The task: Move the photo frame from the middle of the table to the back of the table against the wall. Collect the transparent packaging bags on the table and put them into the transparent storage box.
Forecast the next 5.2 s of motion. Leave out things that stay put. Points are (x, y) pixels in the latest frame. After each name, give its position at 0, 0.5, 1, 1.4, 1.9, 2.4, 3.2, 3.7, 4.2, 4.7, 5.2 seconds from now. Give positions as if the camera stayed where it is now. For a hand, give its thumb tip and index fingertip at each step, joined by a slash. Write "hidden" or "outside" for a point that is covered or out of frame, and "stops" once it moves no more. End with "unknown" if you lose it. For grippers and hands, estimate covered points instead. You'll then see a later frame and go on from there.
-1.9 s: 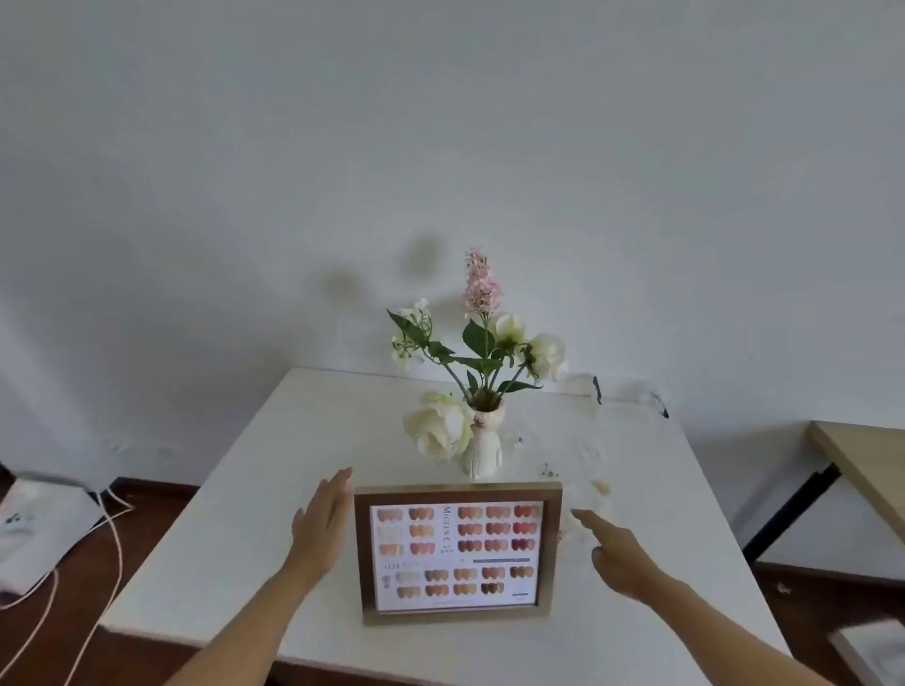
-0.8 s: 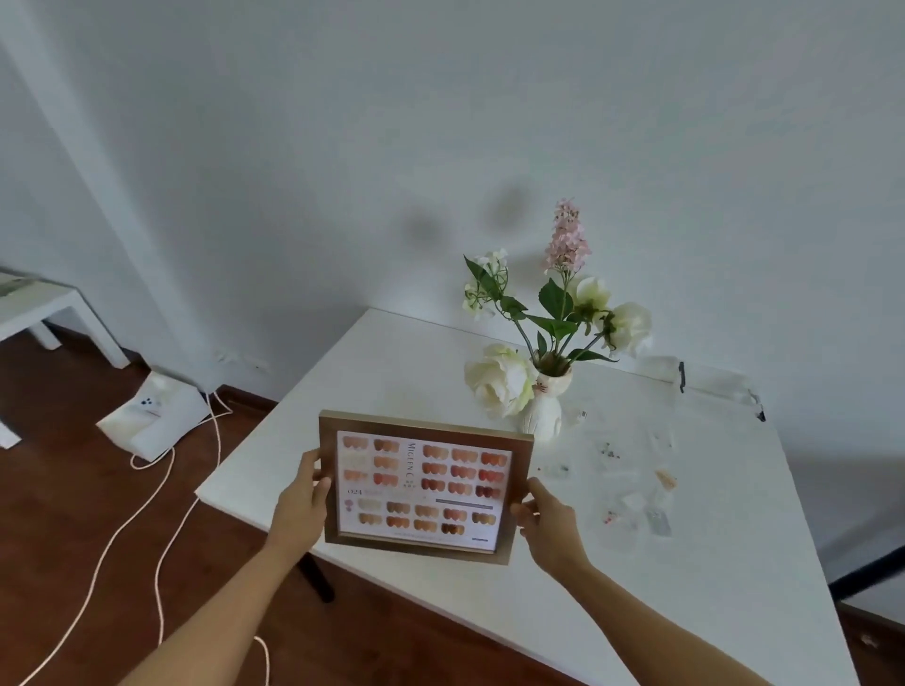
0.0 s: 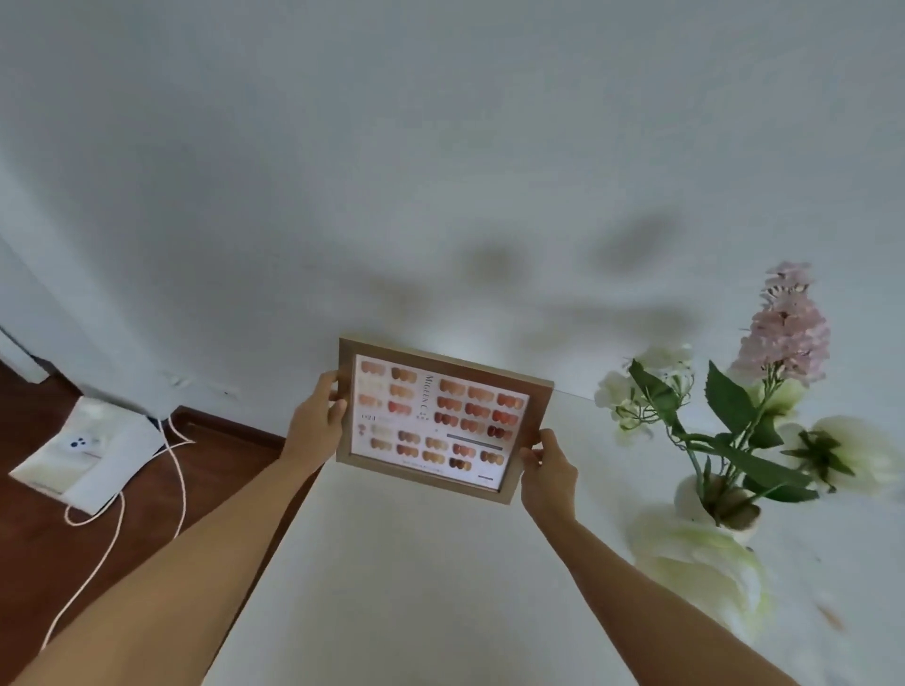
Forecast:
wooden photo frame: (440, 419) (465, 340) (464, 329) stops
clear bag with white pieces: (806, 662) (806, 662) (806, 662) (806, 662) (806, 662) (806, 662) (806, 662) (808, 656) (795, 659) (804, 633) (869, 493)
clear bag with gray pieces: outside outside outside outside outside outside outside outside outside (840, 675) outside
left hand: (346, 400)/(346, 378) (386, 324)/(389, 309) (391, 315)/(392, 304) (393, 317)/(389, 304) (397, 372)/(380, 345) (494, 591)/(487, 546) (757, 661)/(752, 623) (830, 676)/(806, 639) (822, 672)/(799, 654) (819, 647)/(822, 640) (869, 486)/(868, 485)
right hand: (532, 450)/(525, 445) (541, 367)/(536, 362) (537, 354)/(533, 348) (535, 350)/(538, 343) (524, 425)/(544, 406) (660, 684)/(672, 632) outside outside/(870, 646) outside/(849, 647) outside/(855, 678) outside

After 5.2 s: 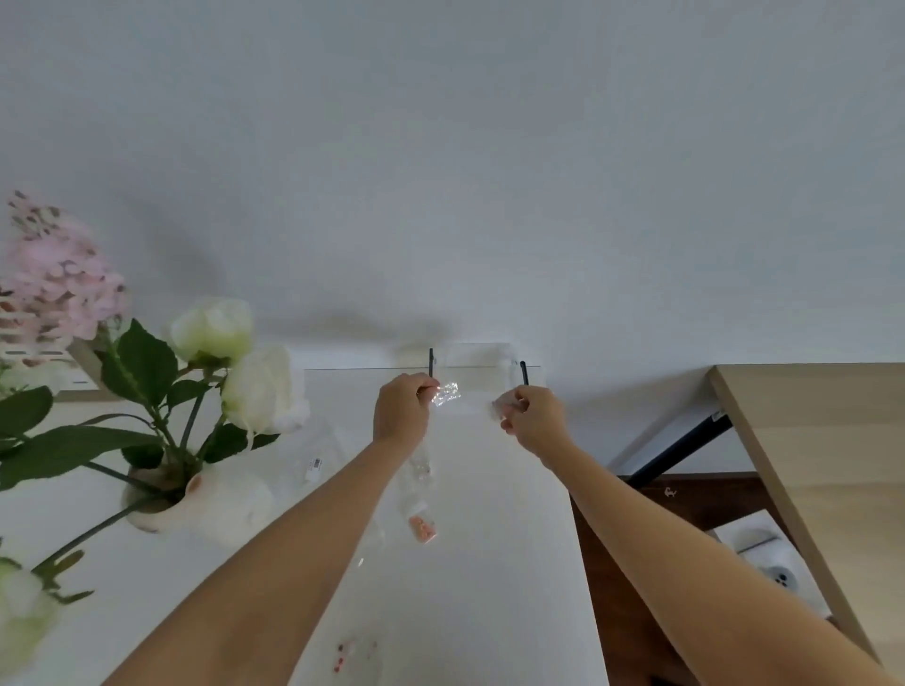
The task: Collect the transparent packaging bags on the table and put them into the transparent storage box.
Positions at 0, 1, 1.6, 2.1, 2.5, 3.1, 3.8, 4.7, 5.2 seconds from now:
clear bag with orange pieces: (421, 526) (420, 524) (433, 510) (409, 474) (415, 478) (470, 428) (475, 402) stops
clear bag with dark beads: (351, 515) (351, 515) (358, 530) (362, 533) (366, 535) (389, 462) (448, 350) (478, 384) hidden
clear bag with tiny pale pieces: (420, 470) (420, 470) (420, 470) (416, 455) (422, 458) (471, 406) hidden hidden hidden
clear bag with red and dark beads: (266, 583) (266, 583) (266, 583) (266, 583) (266, 583) (266, 583) (266, 583) (266, 583) (283, 591)
left hand: (425, 389)/(434, 387) (357, 544)/(334, 520) (339, 559)/(333, 518) (342, 556)/(337, 524) (375, 554)/(340, 524) (362, 477)/(366, 447) (424, 344)/(428, 335) (419, 446)/(420, 422) (265, 609)/(264, 557)
right hand: (513, 412)/(507, 419) (417, 520)/(439, 500) (438, 508)/(442, 516) (406, 471)/(430, 464) (414, 475)/(434, 475) (482, 437)/(484, 419) (500, 362)/(498, 349) (509, 373)/(517, 354) (340, 488)/(321, 451)

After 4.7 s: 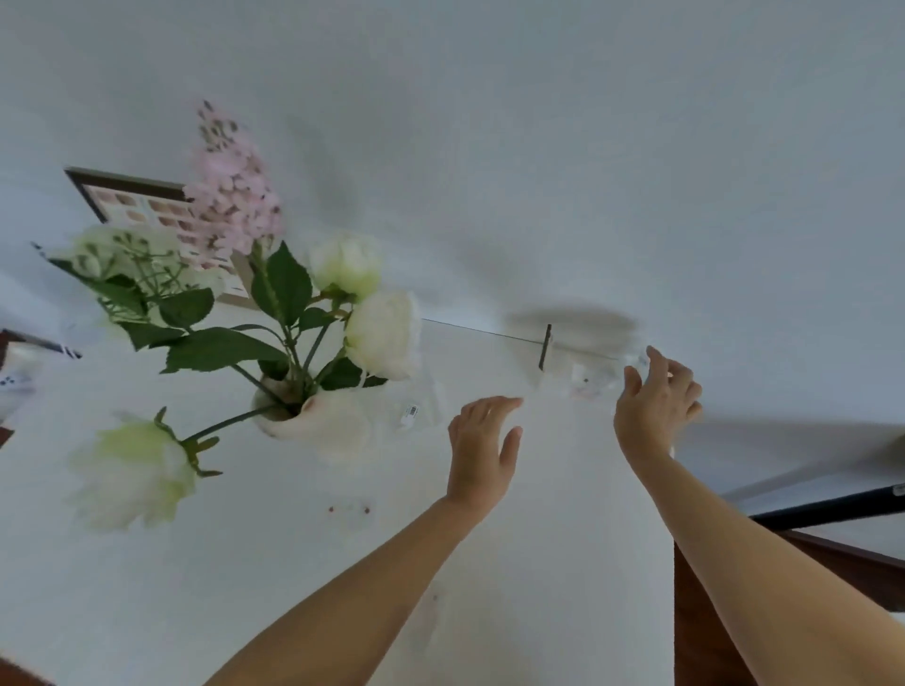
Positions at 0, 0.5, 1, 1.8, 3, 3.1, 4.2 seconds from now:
clear bag with silver charms: (410, 414) (410, 414) (470, 472) (545, 549) (598, 368) (593, 371) hidden
clear bag with red and dark beads: (349, 509) (357, 522) (371, 560) (432, 599) (583, 315) (585, 326) hidden
clear bag with red beads: (427, 611) (427, 611) (427, 611) (430, 626) (578, 326) (580, 339) hidden
left hand: (515, 427)/(520, 402) (341, 533)/(348, 486) (369, 549)/(368, 541) (441, 608)/(409, 587) (550, 310)/(576, 290) (548, 321)/(583, 299) (401, 474)/(405, 447)
right hand: (633, 373)/(648, 354) (426, 443)/(415, 403) (475, 486)/(482, 482) (541, 557)/(573, 532) (644, 353)/(620, 336) (630, 352)/(614, 336) (569, 414)/(574, 384)

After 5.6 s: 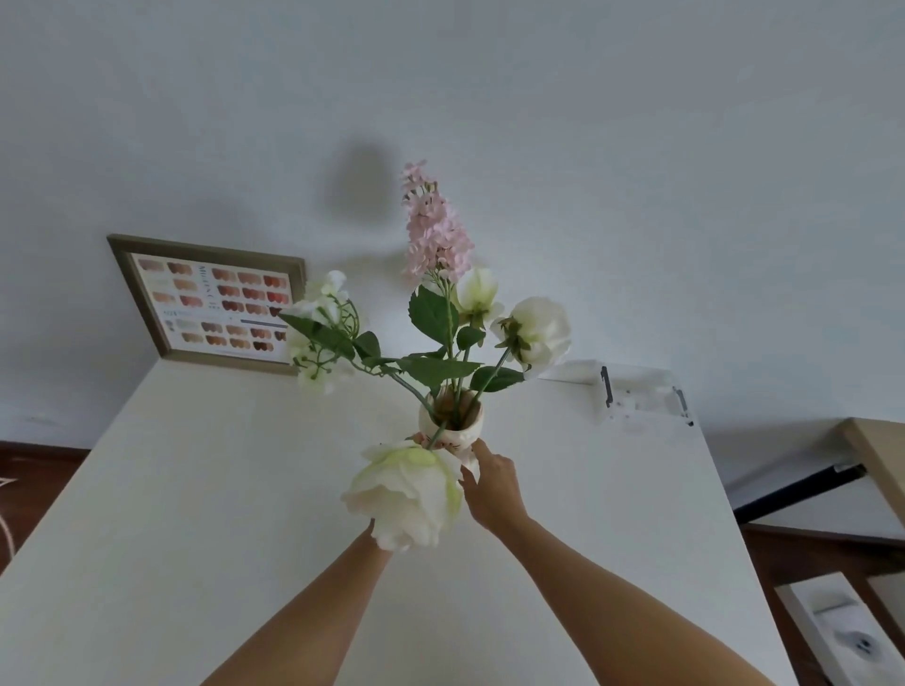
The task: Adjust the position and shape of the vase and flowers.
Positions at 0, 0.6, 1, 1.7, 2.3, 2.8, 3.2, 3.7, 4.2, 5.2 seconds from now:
white vase with flowers: (452, 410) (445, 376) (443, 371) (439, 363) (437, 358) (431, 357) (430, 356) (434, 358) (443, 357) (444, 358)
right hand: (455, 464)/(460, 441) (452, 424)/(453, 402) (505, 391)/(508, 380) (517, 300)/(570, 297) (490, 312)/(506, 301) (421, 272)/(440, 247) (425, 294)/(429, 300) (431, 297)/(442, 297) (517, 299)/(533, 318) (547, 314)/(545, 309)

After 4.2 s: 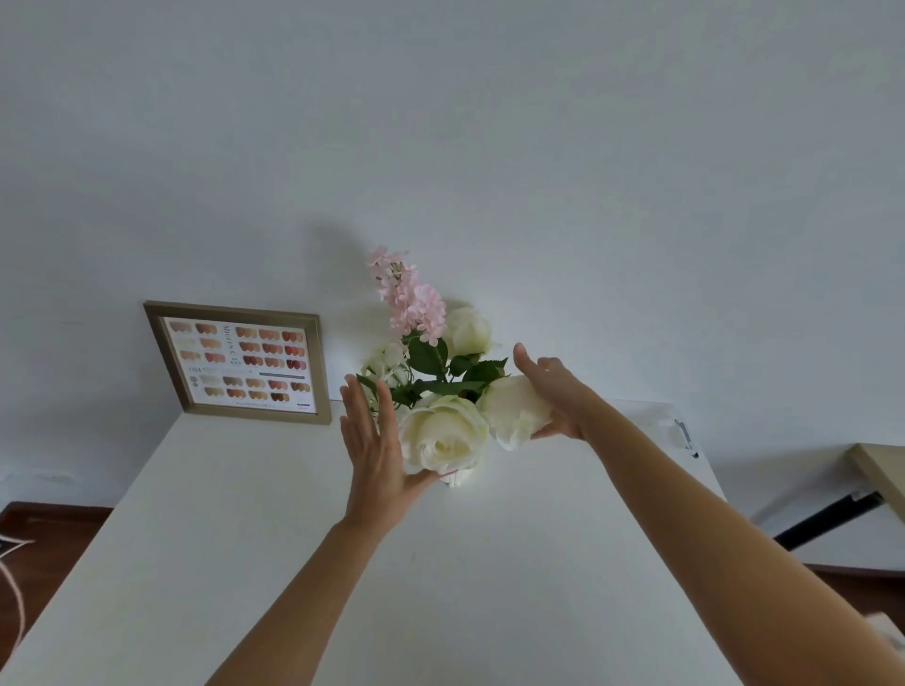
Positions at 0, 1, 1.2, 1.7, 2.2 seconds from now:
left hand: (461, 464)/(381, 378) (465, 447)/(401, 381) (469, 469)/(386, 400) (442, 500)/(400, 449) (421, 463)/(444, 432)
right hand: (513, 343)/(531, 360) (540, 357)/(541, 351) (567, 372)/(550, 372) (493, 451)/(491, 433) (465, 461)/(464, 438)

